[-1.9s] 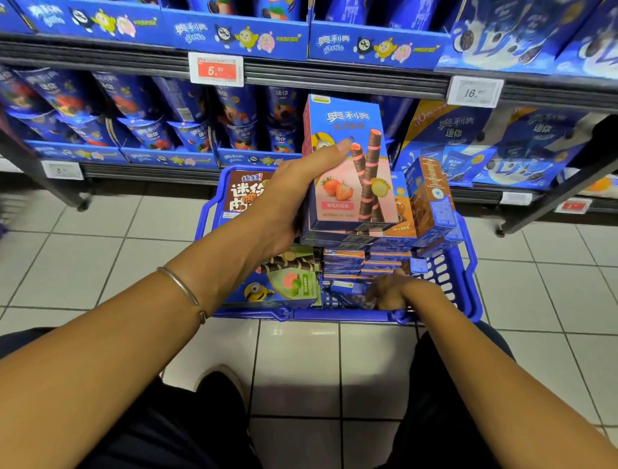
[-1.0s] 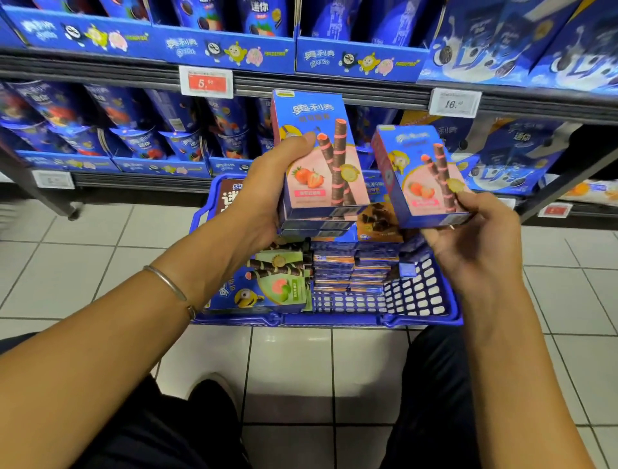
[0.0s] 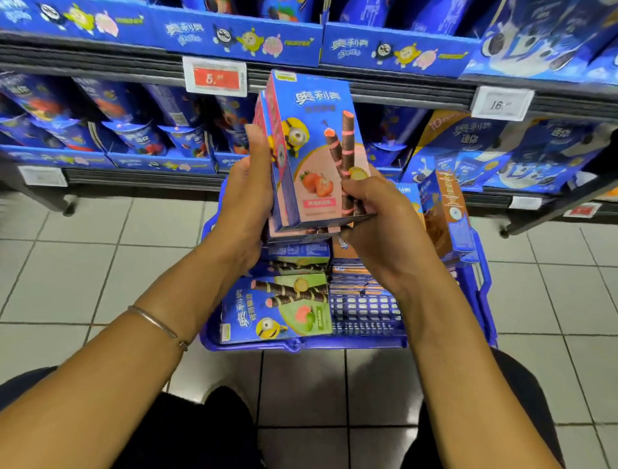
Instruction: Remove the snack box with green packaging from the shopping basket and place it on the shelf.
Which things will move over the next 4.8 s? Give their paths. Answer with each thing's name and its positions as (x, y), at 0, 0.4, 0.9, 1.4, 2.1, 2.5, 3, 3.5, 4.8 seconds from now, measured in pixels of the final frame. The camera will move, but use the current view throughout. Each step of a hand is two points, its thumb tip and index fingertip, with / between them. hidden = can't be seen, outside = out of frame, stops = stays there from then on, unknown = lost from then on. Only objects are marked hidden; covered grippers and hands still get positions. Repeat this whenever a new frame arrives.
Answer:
pink strawberry wafer roll box: (317, 150) outside hidden hidden hidden hidden hidden hidden hidden
pink strawberry wafer roll box: (275, 169) outside hidden hidden hidden hidden hidden hidden hidden
pink strawberry wafer roll box: (266, 174) outside hidden hidden hidden hidden hidden hidden hidden
pink strawberry wafer roll box: (260, 179) outside hidden hidden hidden hidden hidden hidden hidden
left hand: (256, 118)/(298, 157) outside/(242, 6) unknown
right hand: (344, 188)/(329, 170) outside unknown

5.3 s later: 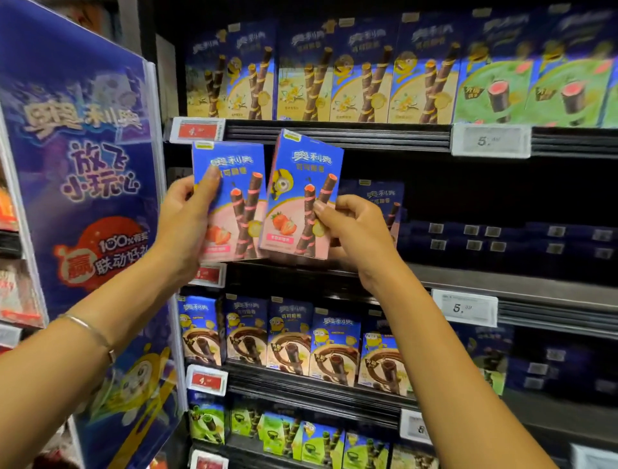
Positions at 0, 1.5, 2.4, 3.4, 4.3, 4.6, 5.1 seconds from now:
pink strawberry wafer roll box: (301, 196) (292, 218) hidden (288, 215) stops
pink strawberry wafer roll box: (230, 201) (236, 204) (309, 220) (351, 221) (340, 221) stops
pink strawberry wafer roll box: hidden hidden (275, 209) (263, 209) (313, 215) (366, 219) (395, 225)
left hand: (213, 166)/(217, 184) (220, 172)/(228, 189) (287, 180)/(292, 204) (244, 172)/(251, 199) (294, 178)/(306, 200) (320, 181)/(317, 194) (284, 218)/(215, 190)
right hand: (315, 205)/(315, 211) (305, 211)/(319, 209) (324, 225)/(331, 226) (360, 222)/(375, 225) (327, 226)/(342, 215) (376, 235)/(386, 221) (403, 237)/(412, 226)

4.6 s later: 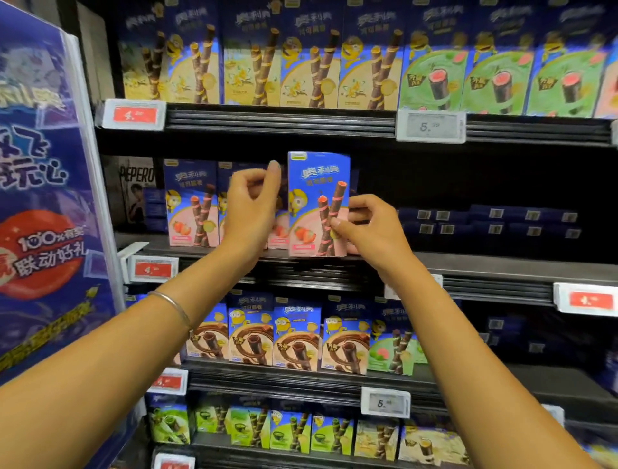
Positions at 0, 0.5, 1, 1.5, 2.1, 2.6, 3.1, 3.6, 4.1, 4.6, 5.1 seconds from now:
pink strawberry wafer roll box: (319, 205) (349, 211) (343, 210) (342, 209) (341, 209) (338, 209) (347, 214) hidden hidden hidden hidden
left hand: (273, 168)/(271, 182) (239, 207)/(163, 181) (222, 209)/(172, 199) (223, 210)/(173, 197) (225, 208)/(165, 191) (221, 206)/(178, 204) (263, 223)/(230, 203) outside outside outside outside
right hand: (331, 221)/(340, 207) (359, 223)/(367, 212) (346, 226)/(364, 216) (341, 224)/(351, 217) (347, 219)/(348, 216) (350, 221)/(347, 219) (440, 255)/(426, 245) outside outside outside outside

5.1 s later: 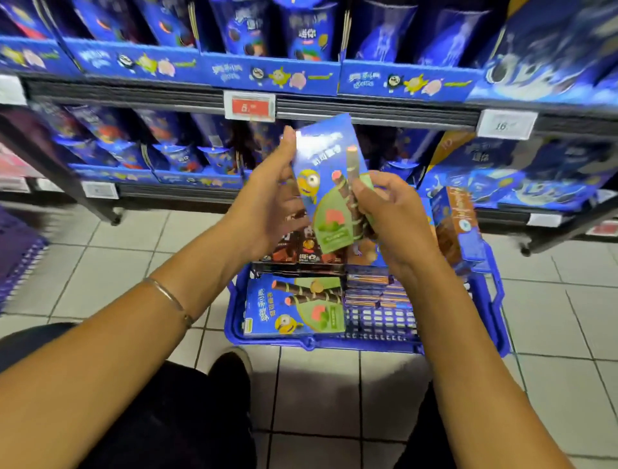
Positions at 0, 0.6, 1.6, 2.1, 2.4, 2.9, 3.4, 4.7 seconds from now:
green wafer roll box: (333, 184) (279, 177) (279, 185) (252, 188) (253, 190) (233, 180) (255, 202) (233, 193)
green wafer roll box: (295, 306) (292, 306) (341, 172) (287, 173) (291, 173) (277, 168) (269, 194) (243, 185)
green wafer roll box: hidden hidden (297, 306) (297, 306) (289, 305) (367, 221) (309, 193) (279, 183)
left hand: (295, 137)/(322, 172) (285, 152)/(294, 166) (272, 140)/(308, 153) (294, 169)/(289, 163) (297, 167)/(294, 165) (274, 147)/(280, 159) (278, 136)/(288, 182) (281, 157)/(290, 171)
right hand: (353, 184)/(351, 184) (284, 289)/(291, 259) (356, 163)/(359, 163) (336, 227)/(331, 233) (293, 322)/(310, 285) (379, 208)/(389, 212) (319, 188)/(328, 189) (306, 309)/(323, 284)

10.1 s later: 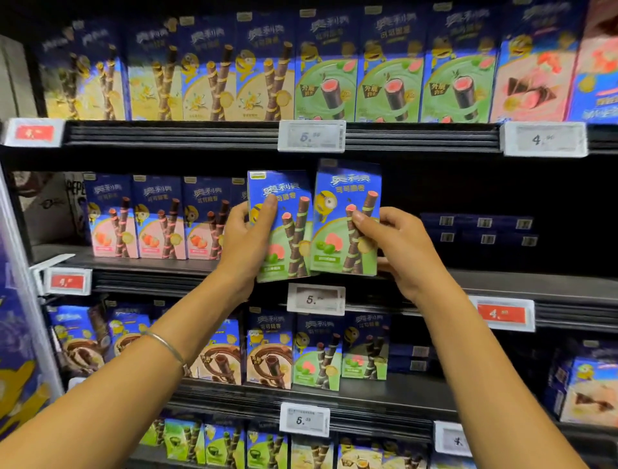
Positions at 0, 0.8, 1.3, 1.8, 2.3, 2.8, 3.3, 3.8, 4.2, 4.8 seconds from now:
green wafer roll box: hidden hidden hidden hidden (271, 219) (291, 225) (299, 221) (300, 221) (309, 218) (327, 217)
green wafer roll box: (280, 226) (271, 230) (286, 216) (293, 217) (303, 225) (339, 218) (395, 217) (395, 218) (390, 219) (392, 208)
green wafer roll box: (346, 219) (361, 225) (350, 221) stops
left hand: (273, 199)/(270, 210) (259, 199)/(258, 212) (272, 186)/(272, 200) (281, 187)/(281, 205) (289, 192)/(286, 212) (278, 199)/(290, 222) (275, 193)/(283, 217) (276, 192)/(286, 215) (284, 190)/(291, 214) (298, 187)/(309, 209)
right hand: (351, 215)/(353, 224) (363, 218)/(376, 216) (353, 208)/(367, 206) (359, 203)/(356, 207) (317, 217)/(324, 218) (355, 211)/(357, 213) (409, 214)/(410, 209) (411, 204)/(415, 212) (404, 205)/(409, 210) (338, 216)/(345, 216)

